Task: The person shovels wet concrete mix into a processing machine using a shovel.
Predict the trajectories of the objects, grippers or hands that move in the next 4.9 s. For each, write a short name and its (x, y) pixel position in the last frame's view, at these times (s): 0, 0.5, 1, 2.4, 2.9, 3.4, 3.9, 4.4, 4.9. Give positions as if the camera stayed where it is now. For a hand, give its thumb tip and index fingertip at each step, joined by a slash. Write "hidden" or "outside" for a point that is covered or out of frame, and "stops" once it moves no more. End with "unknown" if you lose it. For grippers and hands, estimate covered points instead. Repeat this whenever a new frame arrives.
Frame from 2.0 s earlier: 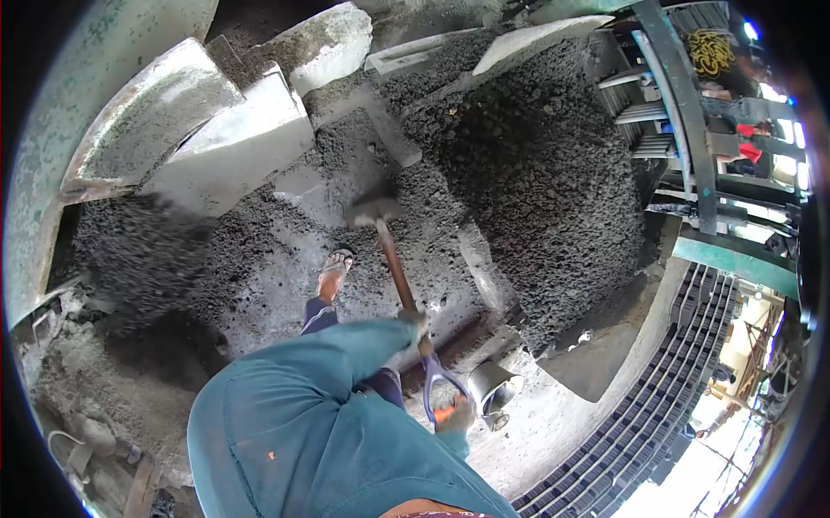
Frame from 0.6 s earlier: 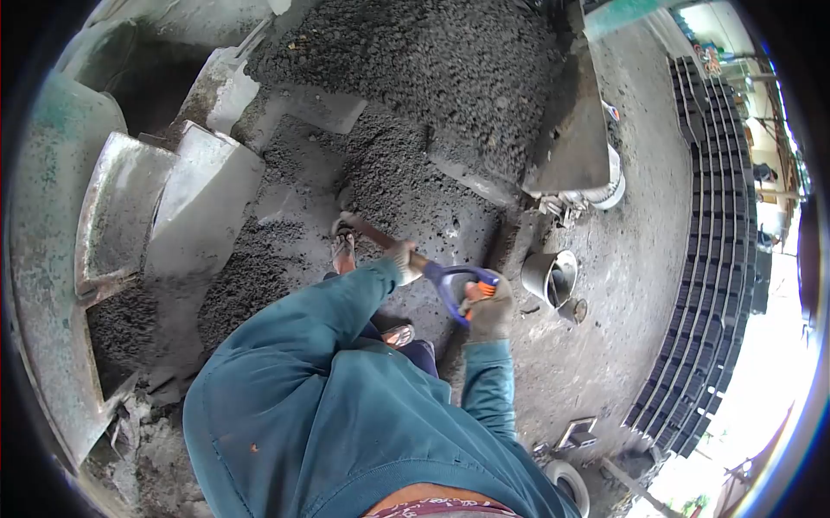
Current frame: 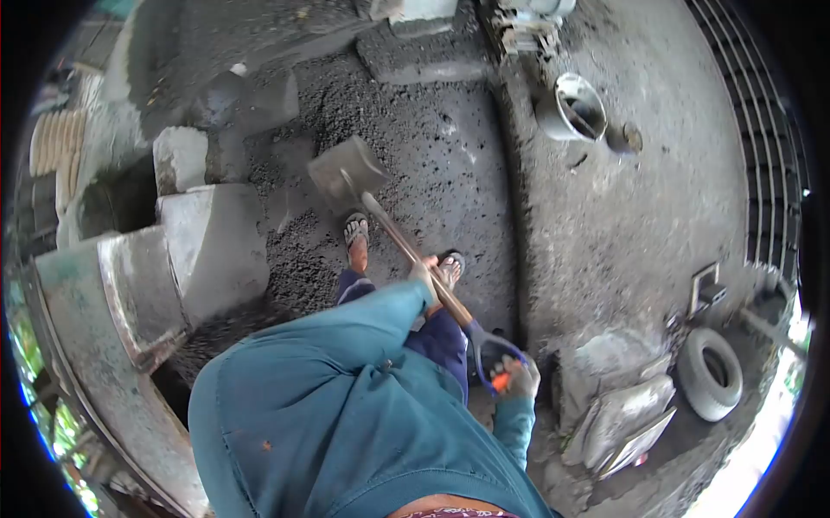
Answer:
wooden shovel with blue D-grip: (412, 255) (370, 211) (335, 162) (406, 294) (155, 8) (302, 114) (304, 88) (200, 9) (378, 122)
left hand: (435, 257)/(438, 267) (382, 213)/(379, 219) (346, 178)/(342, 193) (443, 303)/(441, 306) outside (336, 111)/(336, 125) (325, 86)/(316, 93) outside (382, 150)/(366, 158)
right hand: (513, 361)/(519, 350) (404, 291)/(412, 291) (346, 218)/(352, 221) (527, 384)/(528, 379) (595, 388)/(610, 386) (498, 316)/(512, 301) (581, 384)/(583, 368) (365, 201)/(410, 164) (548, 370)/(544, 357)

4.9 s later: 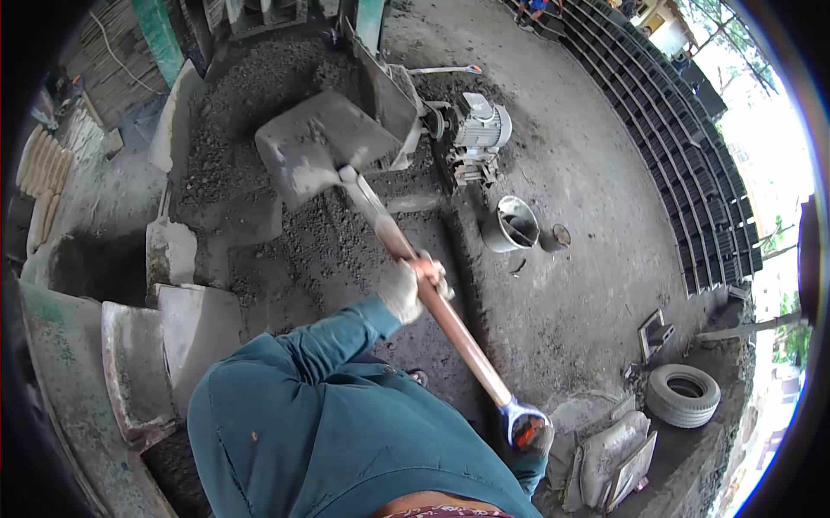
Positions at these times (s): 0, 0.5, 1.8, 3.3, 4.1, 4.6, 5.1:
wooden shovel with blue D-grip: (401, 250) (383, 220) (265, 95) (429, 345) (369, 267) (425, 346) (392, 328)
left hand: (434, 266)/(426, 270) (400, 224)/(394, 227) (248, 112)/(293, 93) (437, 355)/(435, 360) (329, 294)/(332, 308) (436, 350)/(435, 350) (441, 342)/(439, 346)
right hand: (532, 414)/(526, 408) (511, 417)/(510, 416) outside (484, 404)/(486, 410) (387, 320)/(389, 320) (501, 404)/(505, 402) (522, 390)/(523, 389)

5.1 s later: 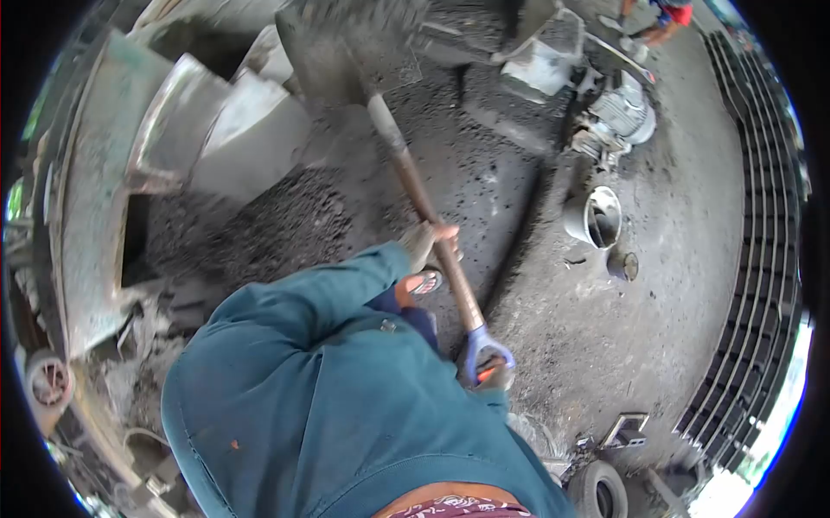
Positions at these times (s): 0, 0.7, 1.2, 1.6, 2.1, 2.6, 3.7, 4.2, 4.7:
wooden shovel with blue D-grip: (420, 201) (343, 253) (322, 246) (354, 346) (371, 381) (376, 394) (367, 408) (383, 414) (384, 408)
left hand: (452, 234)/(448, 239) (323, 252)/(331, 256) (324, 329)/(332, 325) (381, 447)/(387, 445) (414, 461)/(419, 461) (437, 464)/(442, 464) (436, 465)/(440, 465) (427, 483)/(431, 482) (410, 488)/(412, 487)
right hand: (492, 363)/(494, 363) (341, 222)/(341, 231) (331, 244)/(335, 241) (361, 349)/(363, 340) (379, 379)/(382, 373) (384, 384)/(384, 388) (377, 407)/(378, 396) (394, 407)/(399, 396) (389, 398)/(393, 392)

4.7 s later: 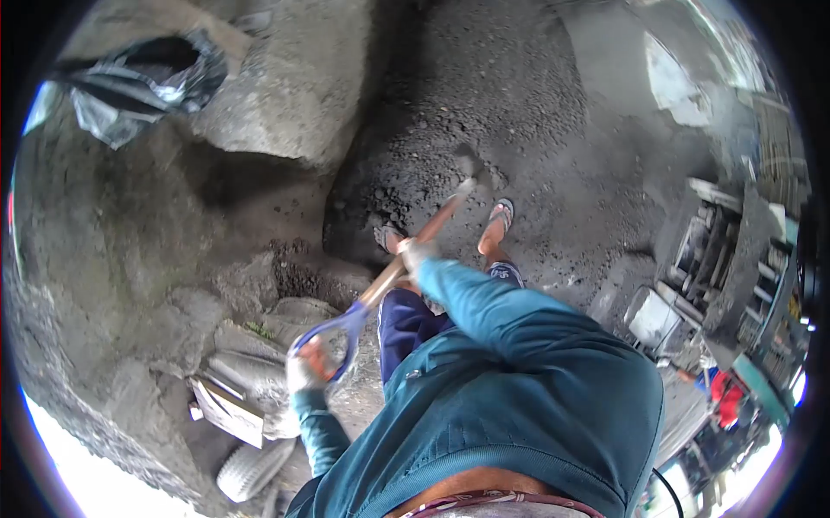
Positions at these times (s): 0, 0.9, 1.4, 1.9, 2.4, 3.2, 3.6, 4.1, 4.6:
wooden shovel with blue D-grip: (412, 251) (491, 228) (497, 206) (380, 207) (326, 266) (349, 277) (519, 242) (593, 157) (373, 208)
left hand: (315, 339)/(315, 340) (418, 327)/(407, 315) (433, 253)/(433, 254) (315, 330)/(317, 339) (280, 386)/(283, 391) (298, 408)/(298, 408) (581, 415)/(545, 392) (427, 236)/(436, 243) (315, 370)/(322, 368)
right hand: (403, 242)/(407, 243) (472, 218)/(474, 223) (482, 192)/(481, 194) (369, 212)/(385, 207) (321, 285)/(338, 274) (336, 304)/(338, 292) (472, 203)/(474, 202) (592, 125)/(596, 129) (359, 214)/(363, 215)

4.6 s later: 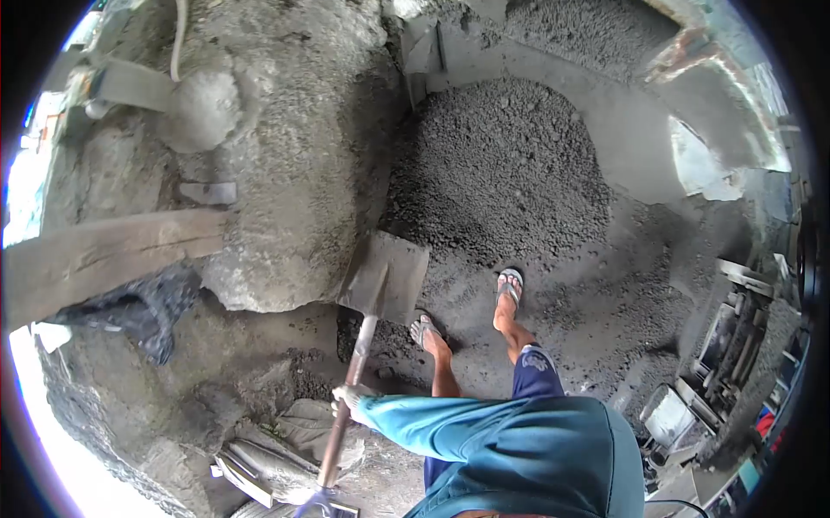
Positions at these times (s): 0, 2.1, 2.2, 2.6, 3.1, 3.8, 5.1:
wooden shovel with blue D-grip: (354, 372) (375, 323) (430, 265) (496, 302) (744, 414) (380, 375) hidden
left hand: (299, 490)/(307, 486) (289, 401)/(304, 412) (321, 342)/(335, 354) (348, 371)/(366, 388) (631, 429)/(624, 400) (302, 479)/(318, 477) outside
right hand: (338, 383)/(343, 382) (374, 317)/(375, 321) (425, 250)/(425, 254) (494, 287)/(497, 287) (766, 388)/(762, 386) (360, 384)/(364, 386) unknown

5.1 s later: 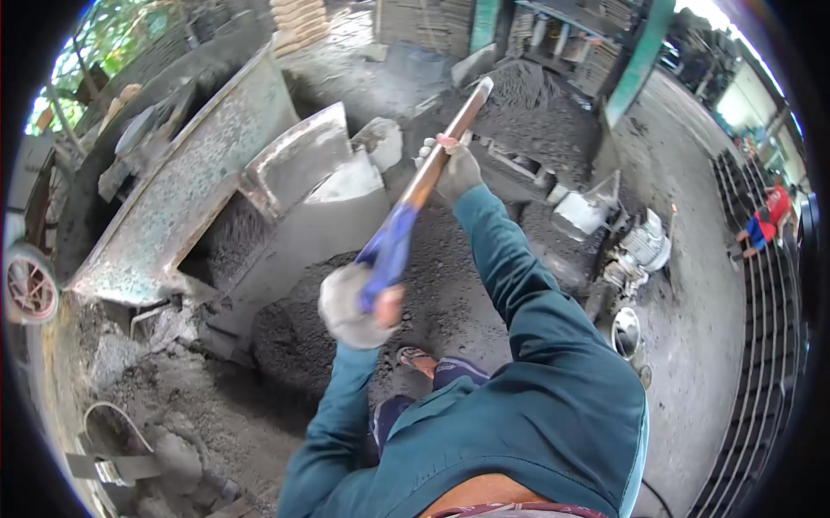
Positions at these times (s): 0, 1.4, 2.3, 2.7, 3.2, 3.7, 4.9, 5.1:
wooden shovel with blue D-grip: (438, 159) (552, 148) (550, 266) (564, 226) (582, 138) (618, 182) (578, 142) (552, 180)
left hand: (390, 296)/(374, 283) (562, 146)/(558, 148) (571, 268)/(568, 268) (578, 225)/(574, 226) (585, 125)/(581, 128) (606, 159)/(620, 174) (570, 117)/(567, 122) (566, 154)/(565, 162)
right hand: (443, 143)/(438, 145) (587, 289)/(587, 286) (515, 463)/(510, 460) (545, 420)/(545, 417) (618, 227)/(623, 234) (774, 365)/(785, 378) (649, 254)/(651, 258) (630, 316)/(630, 316)

